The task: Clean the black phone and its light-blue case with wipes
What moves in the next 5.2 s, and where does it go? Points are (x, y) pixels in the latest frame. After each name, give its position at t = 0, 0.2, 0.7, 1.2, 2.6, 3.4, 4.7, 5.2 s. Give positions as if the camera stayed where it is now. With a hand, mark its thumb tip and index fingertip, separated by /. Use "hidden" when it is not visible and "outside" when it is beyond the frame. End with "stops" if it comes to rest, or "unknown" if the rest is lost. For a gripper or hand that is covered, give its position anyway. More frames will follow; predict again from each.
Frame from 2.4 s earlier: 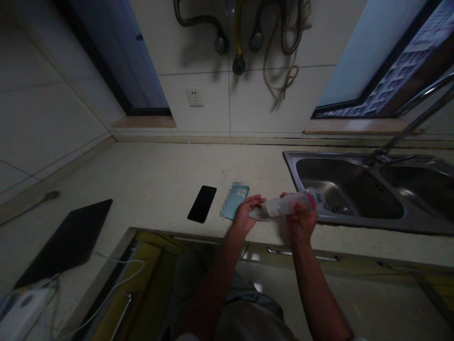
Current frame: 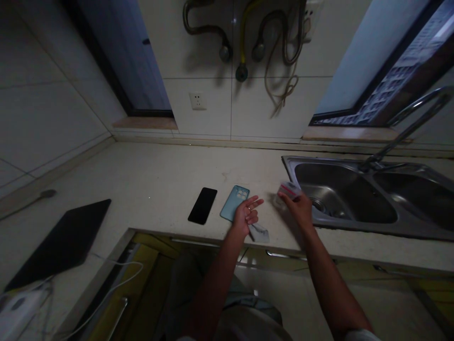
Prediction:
light-blue phone case: (234, 203) (234, 203) (234, 203) (236, 202) (255, 214) (238, 215) (232, 219) (233, 222)
white wipe: (258, 231) (258, 231) (254, 223) (252, 222) (251, 231) (259, 204) (235, 229) (242, 234)
left hand: (251, 200)/(257, 199) (251, 199)/(256, 198) (242, 199)/(247, 195) (240, 209)/(239, 198) (251, 210)/(254, 206) (234, 211)/(240, 200) (217, 203)/(229, 199) (218, 202)/(230, 199)
right hand: (280, 193)/(284, 190) (276, 191)/(279, 188) (253, 224)/(257, 210) (258, 211)/(258, 222) (254, 216)/(251, 224) (264, 188)/(261, 185) (237, 245)/(223, 232) (252, 240)/(237, 237)

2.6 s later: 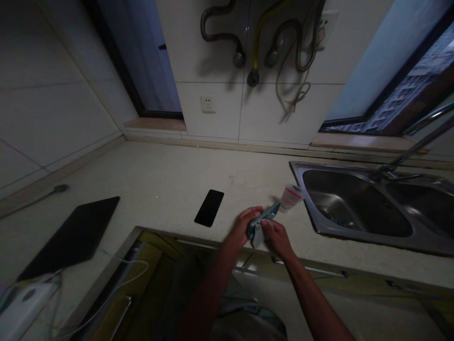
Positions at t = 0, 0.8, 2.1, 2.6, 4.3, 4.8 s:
light-blue phone case: (263, 219) (246, 219) (239, 223) (239, 225) (243, 230) (239, 223)
white wipe: (258, 236) (267, 209) (242, 234) (249, 239) (241, 205) (237, 243)
left hand: (259, 214)/(262, 211) (241, 214)/(247, 204) (223, 206)/(236, 202) (225, 205)/(237, 202) (232, 204)/(244, 202) (225, 205)/(238, 203)
right hand: (263, 221)/(259, 229) (274, 193)/(270, 190) (244, 250)/(230, 236) (259, 246)/(244, 242) (235, 212)/(226, 207) (235, 240)/(228, 238)

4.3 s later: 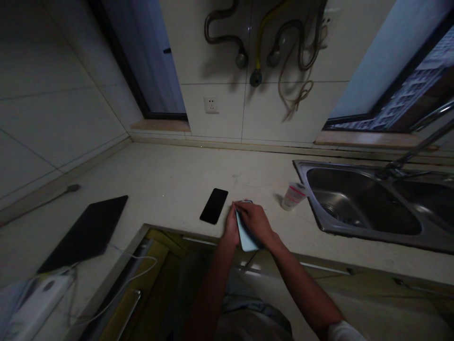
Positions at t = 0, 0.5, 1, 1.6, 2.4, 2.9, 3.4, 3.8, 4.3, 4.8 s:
light-blue phone case: (247, 227) (243, 221) (247, 224) (247, 225) (249, 228) (236, 225) stops
white wipe: (245, 203) (242, 240) (247, 241) (254, 228) (246, 205) (233, 211) (236, 213) (242, 214) (236, 225) (239, 228)
right hand: (239, 209)/(230, 205) (239, 236)/(232, 235) (250, 247)/(246, 250) (258, 228)/(250, 221) (256, 214)/(253, 208) (241, 219)/(236, 213) (243, 223)/(236, 218) (250, 224)/(244, 218) (242, 236)/(233, 231) (245, 240)/(236, 236)

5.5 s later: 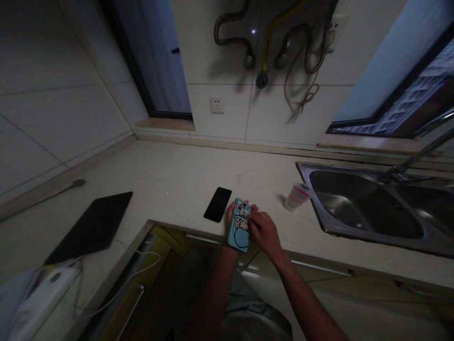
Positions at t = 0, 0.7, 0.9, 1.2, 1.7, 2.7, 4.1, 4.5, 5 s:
white wipe: (245, 211) (243, 210) (242, 211) (242, 214) (240, 220) (241, 221) (251, 211) (243, 202) (243, 201)
right hand: (250, 221)/(245, 218) (249, 220)/(243, 217) (248, 220)/(242, 218) (248, 224)/(241, 221) (249, 231)/(242, 228) (249, 232)/(242, 229) (257, 217)/(251, 214) (247, 202)/(241, 200) (250, 203)/(242, 200)

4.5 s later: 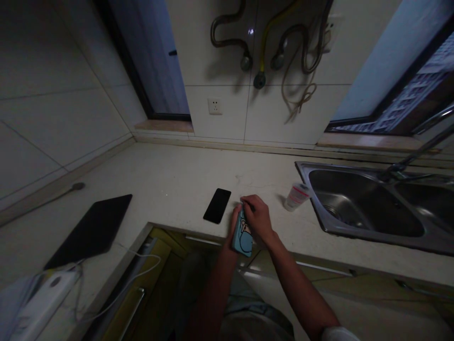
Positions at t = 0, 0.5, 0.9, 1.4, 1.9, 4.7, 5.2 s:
white wipe: (243, 203) (242, 202) (249, 205) (243, 226) (242, 205) (248, 246) (265, 235)
right hand: (246, 203)/(240, 201) (249, 204)/(241, 201) (254, 215)/(246, 211) (247, 242)/(236, 236) (247, 212)/(240, 208) (258, 247)/(249, 245) (268, 231)/(262, 227)

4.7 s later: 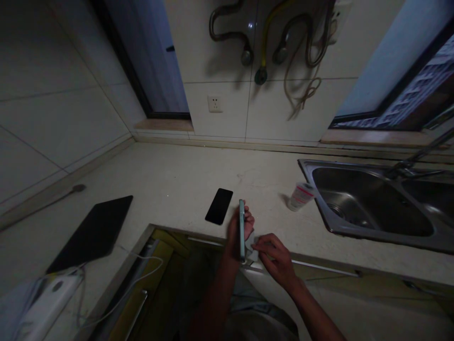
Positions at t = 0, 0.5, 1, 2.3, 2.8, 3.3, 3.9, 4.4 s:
light-blue phone case: (242, 230) (250, 228) (252, 231) stops
white wipe: (251, 248) (269, 236) (258, 225) (247, 240) (261, 240) (258, 238) (255, 237) (249, 237)
right hand: (262, 249)/(252, 248) (271, 233)/(265, 229) (264, 219)/(258, 216) (254, 243)/(244, 238) (266, 238)/(257, 234) (263, 232)/(257, 229) (261, 232)/(255, 229) (254, 237)/(247, 233)

